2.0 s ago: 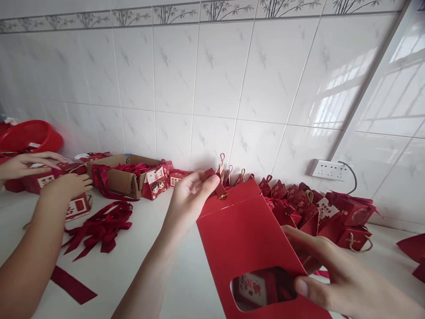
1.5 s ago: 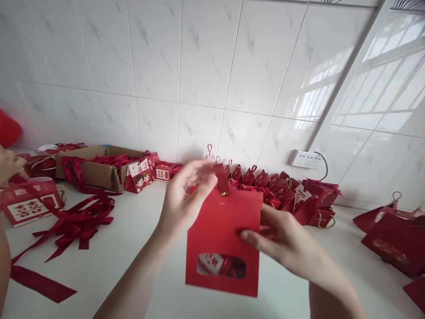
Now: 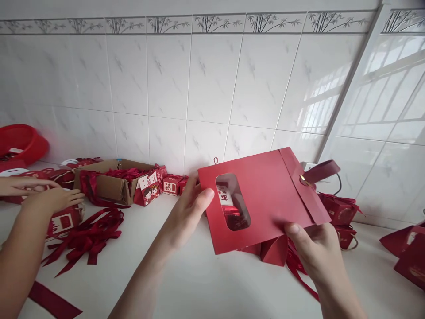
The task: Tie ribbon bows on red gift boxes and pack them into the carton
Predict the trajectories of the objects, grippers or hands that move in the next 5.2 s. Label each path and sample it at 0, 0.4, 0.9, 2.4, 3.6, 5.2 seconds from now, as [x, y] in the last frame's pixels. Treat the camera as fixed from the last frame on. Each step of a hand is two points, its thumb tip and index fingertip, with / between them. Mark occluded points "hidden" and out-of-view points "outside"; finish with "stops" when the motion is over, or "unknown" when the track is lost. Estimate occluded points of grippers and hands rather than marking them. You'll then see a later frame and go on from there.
red gift bag with window: [262, 199] [280, 203] [270, 221] outside hidden hidden
left hand: [211, 186]/[220, 180] [230, 214]/[235, 205] [223, 189]/[238, 215] outside unknown
right hand: [277, 219]/[279, 221] [316, 200]/[309, 207] [308, 197]/[289, 214] outside unknown

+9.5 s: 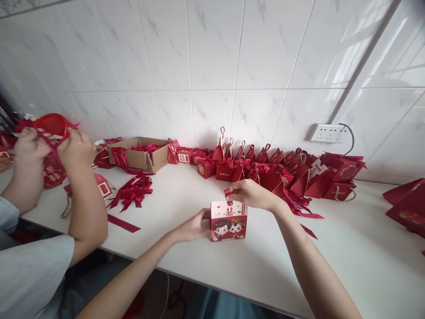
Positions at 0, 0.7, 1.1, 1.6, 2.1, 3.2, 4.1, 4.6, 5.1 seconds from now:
gift box with cartoon wedding couple: [228, 221] [250, 220] [240, 213] [246, 216] [252, 222] [296, 173] [277, 171] [269, 172] [273, 198]
right hand: [229, 197]/[229, 201] [254, 177]/[249, 184] [264, 167]/[252, 174] [250, 175]/[252, 174] [255, 174]/[260, 168] [332, 151]/[338, 153] [341, 150]/[331, 137] [322, 140]/[301, 148] [297, 153]/[293, 160]

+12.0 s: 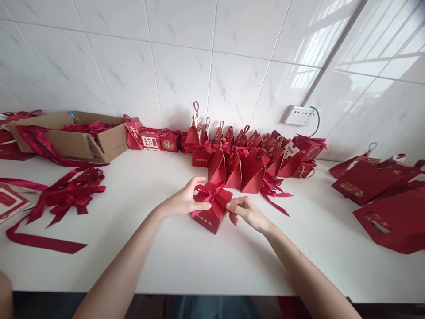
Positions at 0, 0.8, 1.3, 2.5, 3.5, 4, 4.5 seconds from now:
square red gift box with ribbon bow: [212, 208] [210, 211] [213, 216] [218, 216] [200, 267] [193, 267] [193, 270]
left hand: [210, 203]/[205, 182] [186, 189]/[183, 197] [205, 133]/[209, 141] [205, 216]/[193, 223] [178, 259]/[171, 276] [168, 257]/[154, 279] [164, 259]/[150, 282]
right hand: [226, 202]/[228, 218] [243, 189]/[248, 202] [260, 128]/[247, 141] [228, 209]/[236, 217] [221, 247]/[230, 266] [218, 249]/[231, 264] [221, 249]/[225, 263]

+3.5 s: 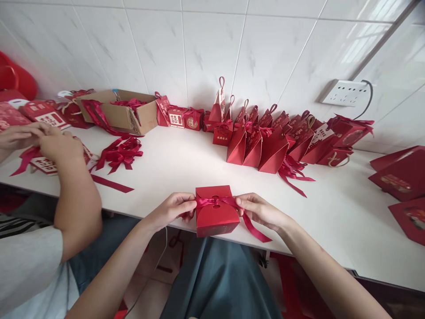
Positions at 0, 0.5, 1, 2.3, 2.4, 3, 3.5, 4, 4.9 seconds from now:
square red gift box with ribbon bow: [216, 211] [210, 210] [210, 212] [210, 216] stops
left hand: [199, 202]/[193, 213] [192, 199]/[181, 213] [189, 200]/[178, 214] [189, 203]/[196, 203] [191, 200]/[195, 204] [211, 184]/[212, 184] [203, 191]/[204, 194] [208, 195]/[212, 199] [207, 195]/[211, 206]
right hand: [234, 199]/[240, 216] [232, 201]/[240, 216] [234, 200]/[236, 213] [212, 193]/[212, 187] [212, 192]/[210, 190] [209, 196]/[210, 194] [210, 194]/[217, 194] [212, 192]/[216, 195] [218, 204]/[216, 205]

